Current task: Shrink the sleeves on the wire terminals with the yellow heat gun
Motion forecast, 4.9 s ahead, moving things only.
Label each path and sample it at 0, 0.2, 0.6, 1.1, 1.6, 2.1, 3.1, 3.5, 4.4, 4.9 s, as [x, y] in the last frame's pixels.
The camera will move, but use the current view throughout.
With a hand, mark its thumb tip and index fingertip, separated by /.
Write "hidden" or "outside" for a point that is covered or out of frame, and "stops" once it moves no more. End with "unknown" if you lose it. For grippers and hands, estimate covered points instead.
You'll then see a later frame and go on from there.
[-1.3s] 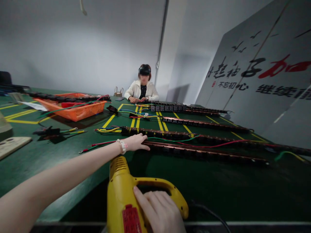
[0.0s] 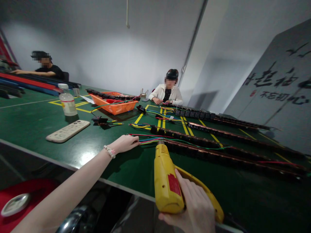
yellow heat gun: [169, 179] [164, 178] [149, 167] [129, 167] [140, 172] [164, 169] [126, 173] [124, 173] [161, 170] [155, 171]
long black socket strip with colored wires: [216, 159] [213, 156] [209, 153] [207, 152] [206, 153] stops
left hand: [139, 142]/[136, 144] [135, 136]/[129, 144] [133, 134]/[131, 138] [132, 131]/[130, 136] [133, 132]/[129, 139] [131, 135]/[125, 140] [132, 131]/[125, 138] [130, 131]/[123, 138] stops
right hand: [158, 213]/[178, 171] [152, 211]/[171, 170] [137, 197]/[157, 159] [119, 196]/[138, 157] [154, 188]/[162, 171] [175, 190]/[187, 181] [155, 178]/[151, 178] [149, 180]/[150, 178] [190, 188]/[187, 181] [183, 187]/[180, 182]

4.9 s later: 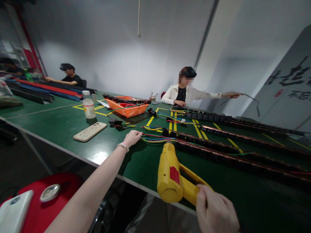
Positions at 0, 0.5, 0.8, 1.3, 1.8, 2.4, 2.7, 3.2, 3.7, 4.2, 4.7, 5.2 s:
yellow heat gun: [171, 173] [141, 171] [142, 171] [165, 176] [177, 173] [178, 178] [180, 183] [163, 184] [148, 178] [146, 179] [166, 186] [186, 191]
left hand: [142, 132]/[139, 140] [143, 132]/[139, 139] [142, 132]/[139, 139] [144, 133]/[139, 141] [140, 143]/[140, 143] [138, 146]/[138, 148] [138, 145]/[137, 147] [137, 143]/[138, 144] [135, 145]/[138, 145] [134, 145]/[138, 145] [137, 143]/[137, 145] [137, 142]/[136, 144]
right hand: [200, 190]/[197, 186] [170, 178]/[165, 178] [172, 178]/[166, 175] [197, 188]/[191, 181] [208, 192]/[204, 183] [210, 194]/[205, 189] [213, 195]/[207, 191] [193, 188]/[188, 188] [175, 182]/[170, 178] [144, 212]/[159, 175] [168, 221]/[177, 183] [189, 222]/[196, 189]

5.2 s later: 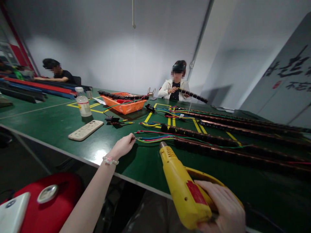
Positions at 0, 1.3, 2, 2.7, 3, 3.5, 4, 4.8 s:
yellow heat gun: [186, 186] [154, 173] [149, 173] [181, 175] [186, 172] [187, 176] [179, 177] [159, 181]
left hand: [135, 139]/[135, 142] [138, 141]/[139, 133] [138, 139]/[140, 130] [139, 140]/[143, 137] [139, 144]/[141, 145] [138, 143]/[142, 144] [138, 142]/[140, 143] [137, 142]/[140, 142]
right hand: [190, 218]/[196, 184] [151, 203]/[166, 172] [145, 211]/[160, 170] [183, 205]/[192, 173] [216, 189]/[212, 179] [223, 189]/[213, 181] [214, 189]/[206, 184] [195, 184]/[188, 181]

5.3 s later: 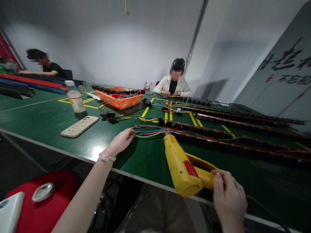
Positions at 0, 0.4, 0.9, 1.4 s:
yellow heat gun: [184, 166] [183, 168] [168, 168] [148, 169]
right hand: [217, 175]/[213, 174] [212, 173]/[213, 176] [194, 170]/[194, 174] [173, 168]/[172, 174]

